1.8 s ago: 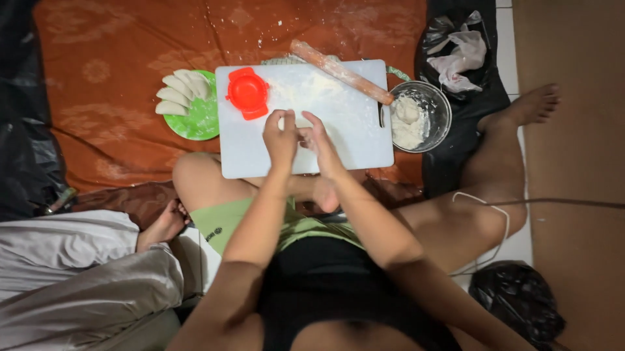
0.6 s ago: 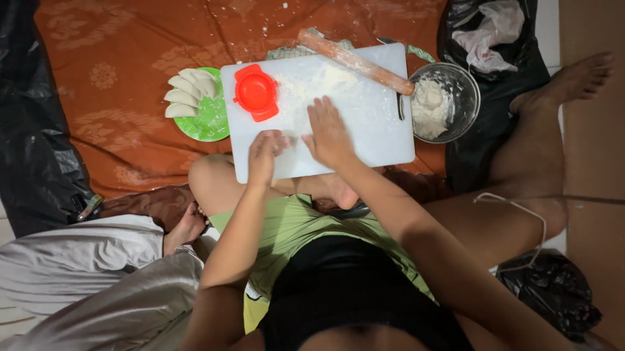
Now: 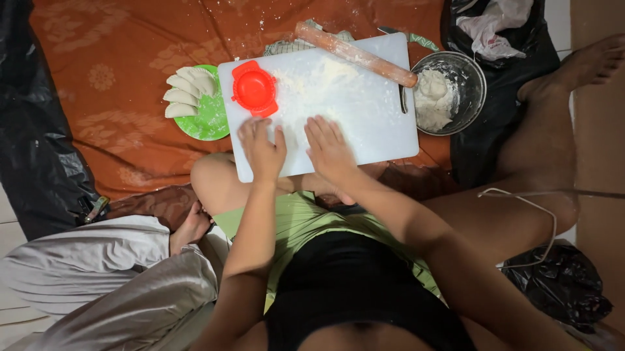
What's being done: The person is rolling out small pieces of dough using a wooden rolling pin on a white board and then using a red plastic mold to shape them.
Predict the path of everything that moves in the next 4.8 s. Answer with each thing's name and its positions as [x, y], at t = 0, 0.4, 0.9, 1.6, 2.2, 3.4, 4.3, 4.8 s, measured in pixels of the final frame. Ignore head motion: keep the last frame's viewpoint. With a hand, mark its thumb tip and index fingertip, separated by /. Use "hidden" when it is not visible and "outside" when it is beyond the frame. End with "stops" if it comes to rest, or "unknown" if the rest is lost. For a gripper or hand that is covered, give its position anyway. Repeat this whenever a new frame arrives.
wooden rolling pin: [355, 55] [355, 55] [348, 54] [329, 107] [328, 115] [331, 130] [340, 76] [324, 125]
small piece of white dough: hidden hidden [319, 119] [326, 120] [324, 107] [325, 116] [321, 128] [325, 131]
left hand: [278, 126]/[273, 122] [268, 109]/[262, 104] [272, 110]/[263, 101] [313, 87]/[300, 62] [317, 107]/[296, 80] [320, 141]/[301, 117] [299, 138]/[284, 124] [319, 108]/[287, 79]
right hand: [308, 146]/[306, 123] [307, 131]/[311, 124] [366, 74]/[375, 48] [355, 113]/[347, 100] [340, 106]/[347, 84] [351, 134]/[349, 117] [369, 106]/[377, 90] [337, 107]/[345, 80]

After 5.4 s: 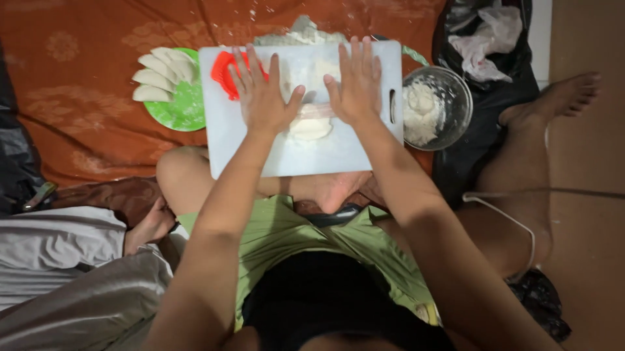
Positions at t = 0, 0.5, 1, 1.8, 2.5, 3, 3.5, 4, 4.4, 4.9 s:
wooden rolling pin: [312, 111] [317, 107] [319, 107] [318, 114] [315, 134] [353, 74] [357, 81] [357, 85] [329, 145] [320, 137]
small piece of white dough: [311, 124] [317, 127] [318, 127] [319, 122] [313, 122] [316, 119] [317, 117] [322, 135] [325, 126] [318, 118]
left hand: [304, 86]/[273, 54] [309, 84]/[282, 54] [313, 91]/[285, 59] [317, 105]/[290, 74] [313, 154]/[298, 130] [323, 138]/[319, 129] [329, 136]/[321, 126] [285, 141]/[281, 128] [314, 130]/[298, 106] [303, 123]/[279, 98]
right hand: [327, 76]/[343, 45] [334, 66]/[341, 40] [336, 71]/[342, 44] [336, 93]/[346, 67] [344, 140]/[347, 120] [381, 106]/[393, 92] [386, 108]/[398, 95] [388, 113]/[397, 98] [343, 150]/[353, 119] [341, 125]/[352, 100]

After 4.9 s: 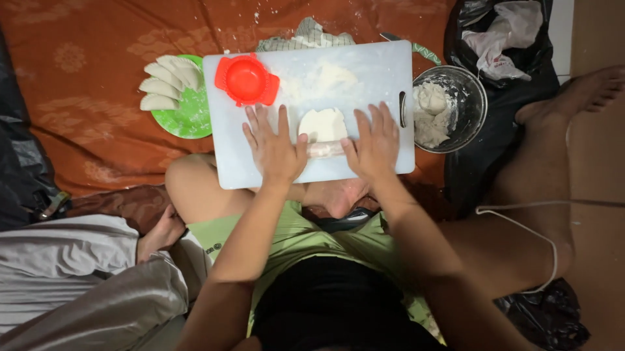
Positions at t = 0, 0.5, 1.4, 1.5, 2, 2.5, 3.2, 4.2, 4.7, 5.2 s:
wooden rolling pin: [323, 149] [319, 139] [317, 107] [318, 122] [320, 135] [348, 100] [383, 81] [320, 114] [316, 105] [319, 109]
small piece of white dough: [322, 131] [318, 122] [318, 131] [318, 138] [320, 138] [321, 133] [326, 131] [322, 126] [321, 117] [323, 124]
left hand: [306, 135]/[282, 108] [305, 127]/[281, 98] [296, 69]/[270, 37] [302, 100]/[276, 70] [326, 182]/[323, 168] [333, 155]/[343, 146] [328, 133]/[333, 117] [313, 83]/[292, 53] [316, 75]/[290, 40] [318, 77]/[292, 41]
right hand: [345, 137]/[357, 112] [339, 125]/[355, 101] [341, 56]/[353, 34] [341, 85]/[354, 61] [359, 144]/[356, 134] [380, 132]/[389, 118] [395, 125]/[408, 105] [339, 81]/[346, 52] [340, 78]/[353, 43] [338, 79]/[351, 46]

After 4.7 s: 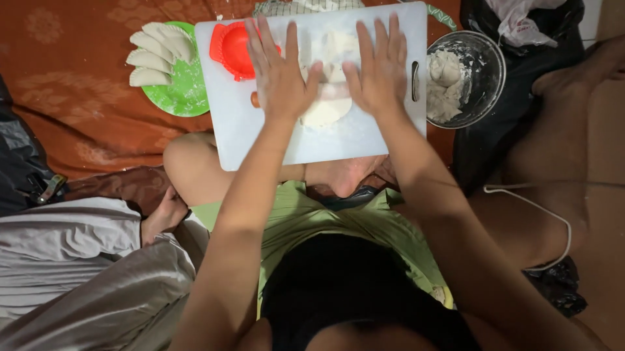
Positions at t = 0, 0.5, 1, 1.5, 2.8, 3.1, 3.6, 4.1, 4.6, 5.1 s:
wooden rolling pin: [320, 93] [323, 97] [325, 133] [382, 61] [360, 80] [332, 118] [334, 97] [336, 82] [327, 125] [370, 51]
small piece of white dough: [325, 105] [328, 112] [325, 113] [323, 119] [332, 129] [336, 116] [339, 109] [339, 105] [332, 112] [340, 114]
left hand: [320, 60]/[290, 22] [321, 63]/[293, 23] [322, 146]/[303, 124] [337, 142]/[342, 132] [291, 130]/[284, 125] [327, 117]/[316, 91] [331, 92]/[305, 61] [331, 69]/[308, 37] [331, 151]/[317, 118] [332, 121]/[310, 96]
right hand: [346, 63]/[360, 24] [343, 64]/[358, 27] [349, 133]/[351, 113] [409, 103]/[409, 89] [382, 95]/[395, 92] [348, 128]/[349, 109] [365, 66]/[375, 38] [365, 34]/[375, 6] [363, 137]/[363, 115] [398, 96]/[408, 78]

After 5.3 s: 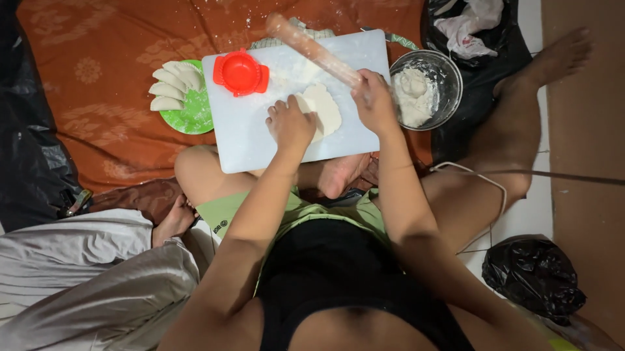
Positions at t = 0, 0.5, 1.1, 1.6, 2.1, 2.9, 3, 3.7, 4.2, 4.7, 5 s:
wooden rolling pin: [320, 57] [313, 56] [322, 63] [314, 106] [302, 99] [302, 107] [301, 120] [341, 86] [341, 82] [344, 77] [350, 69]
small piece of white dough: [318, 111] [324, 113] [304, 92] [303, 120] [302, 111] [302, 109] [299, 106] [304, 116] [313, 111] [308, 112] [289, 88]
left hand: [314, 115]/[292, 98] [310, 109]/[297, 106] [300, 102]/[301, 94] [289, 122]/[278, 109] [289, 60]/[266, 38] [296, 97]/[261, 67] [299, 125]/[270, 92] [304, 131]/[287, 105] [308, 109]/[284, 85] [294, 108]/[294, 104] [306, 107]/[304, 102]
right hand: [352, 91]/[357, 73] [346, 89]/[350, 72] [353, 96]/[357, 78] [352, 124]/[349, 106] [322, 64]/[333, 43] [322, 89]/[325, 64] [323, 114]/[324, 93] [371, 105]/[380, 92] [368, 105]/[376, 93] [372, 100]/[381, 88] [379, 95]/[389, 82]

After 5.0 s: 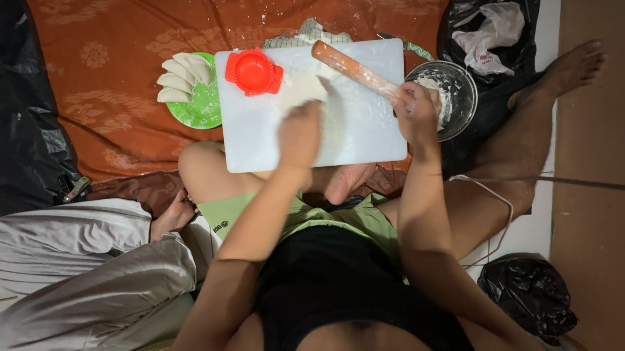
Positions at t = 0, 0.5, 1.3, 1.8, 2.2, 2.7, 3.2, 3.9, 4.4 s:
wooden rolling pin: [363, 75] [322, 127] [317, 124] [320, 101] [321, 86] [325, 125] [354, 82] [376, 53] [375, 62]
small piece of white dough: [303, 93] [319, 112] [321, 105] [322, 107] [324, 107] [323, 110] [326, 112] [328, 113] [318, 122]
left hand: [318, 112]/[317, 107] [306, 119]/[289, 100] [309, 125]/[294, 102] [303, 80]/[282, 55] [298, 48]/[272, 24] [315, 133]/[298, 110] [314, 125]/[300, 104] [313, 110]/[308, 111] [345, 146]/[337, 129]
right hand: [390, 103]/[402, 91] [345, 134]/[344, 120] [338, 121]/[349, 99] [340, 80]/[354, 55] [342, 36]/[356, 14] [354, 122]/[357, 104] [383, 106]/[392, 97] [391, 99]/[401, 92] [392, 106]/[402, 98]

